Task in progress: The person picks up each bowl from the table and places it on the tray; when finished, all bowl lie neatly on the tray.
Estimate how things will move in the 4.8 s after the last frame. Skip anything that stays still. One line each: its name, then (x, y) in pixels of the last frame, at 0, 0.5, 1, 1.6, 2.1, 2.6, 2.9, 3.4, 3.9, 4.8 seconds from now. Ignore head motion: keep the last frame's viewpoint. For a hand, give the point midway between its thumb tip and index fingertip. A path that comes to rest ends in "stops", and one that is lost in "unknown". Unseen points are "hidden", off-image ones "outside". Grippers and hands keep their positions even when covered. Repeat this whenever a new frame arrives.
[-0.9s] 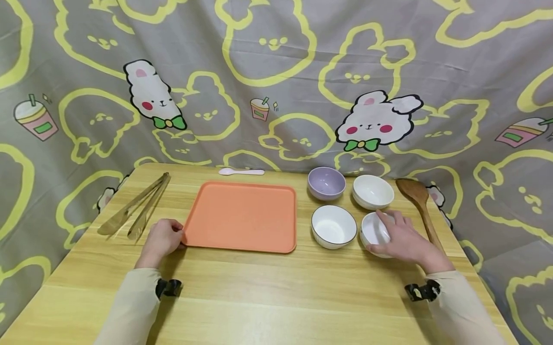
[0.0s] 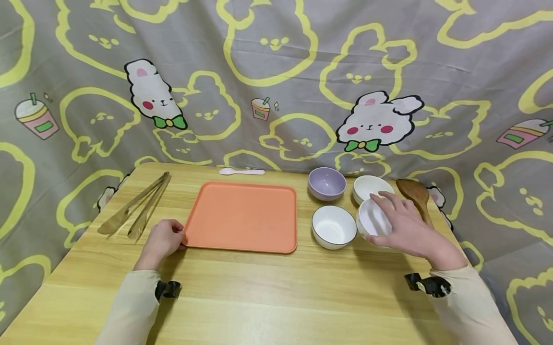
white bowl with floral pattern: (378, 219) (362, 211) (342, 208) (321, 207) (299, 198) (285, 199) (279, 197) (259, 194) (235, 193) (217, 187)
right hand: (370, 217) (352, 212) (331, 209) (309, 209) (287, 200) (272, 200) (265, 199) (245, 196) (221, 193) (202, 186)

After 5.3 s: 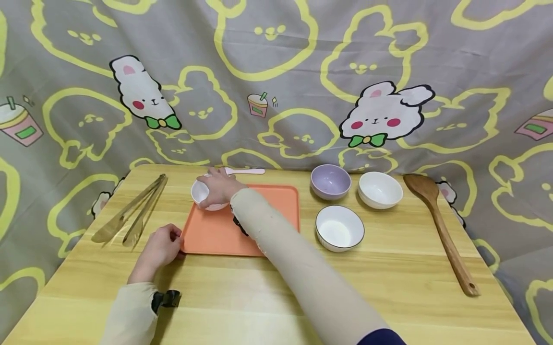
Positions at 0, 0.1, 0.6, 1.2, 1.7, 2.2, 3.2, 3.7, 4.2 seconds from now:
right hand: (194, 193) (193, 192) (209, 189) (245, 200) (280, 201) (303, 202) (329, 220) (329, 229) (328, 230)

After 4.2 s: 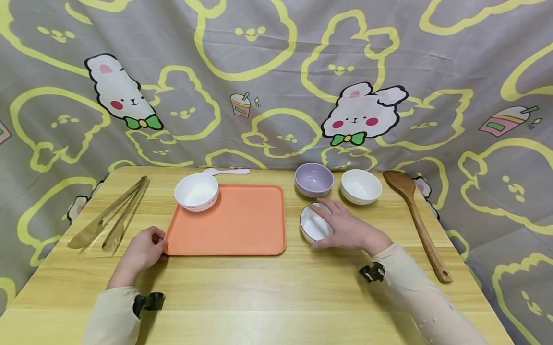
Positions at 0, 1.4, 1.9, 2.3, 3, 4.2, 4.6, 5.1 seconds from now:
white bowl with dark rim: (322, 224) (284, 203) (270, 196) (267, 191) stops
right hand: (312, 226) (273, 201) (257, 193) (254, 189) (255, 188) (269, 193) (277, 200) (288, 206)

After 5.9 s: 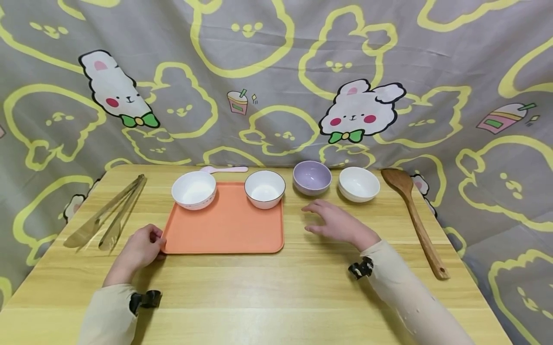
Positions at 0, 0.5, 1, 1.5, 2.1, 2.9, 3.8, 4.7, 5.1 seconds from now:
plain cream bowl: (359, 185) (359, 185) (359, 185) (359, 185) (359, 185) (359, 185) (361, 190) (365, 212) (361, 224)
right hand: (304, 219) (323, 222) (342, 216) (353, 209) (358, 193) (345, 182) (348, 184) (350, 211) (346, 223)

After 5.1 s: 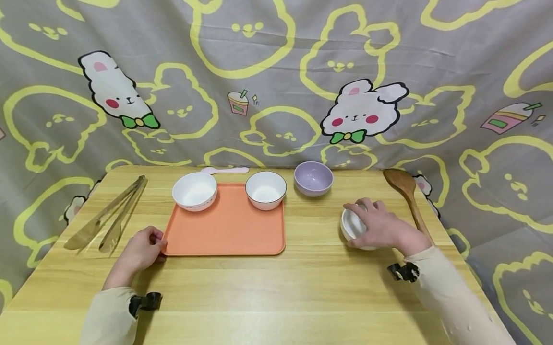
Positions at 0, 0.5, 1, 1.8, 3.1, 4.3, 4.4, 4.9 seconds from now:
plain cream bowl: (364, 226) (355, 232) (334, 232) (316, 226) (256, 226) (191, 229) (188, 230) (182, 233)
right hand: (348, 225) (337, 233) (319, 236) (301, 232) (241, 235) (173, 240) (171, 240) (164, 243)

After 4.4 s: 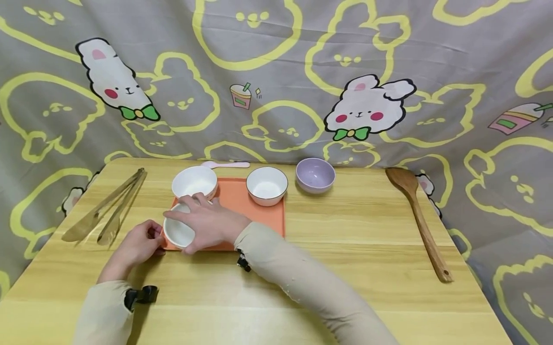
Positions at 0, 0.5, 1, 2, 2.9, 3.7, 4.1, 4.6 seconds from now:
right hand: (170, 235) (163, 237) (158, 238) (203, 222) (249, 231) (272, 235) (282, 235) (298, 232)

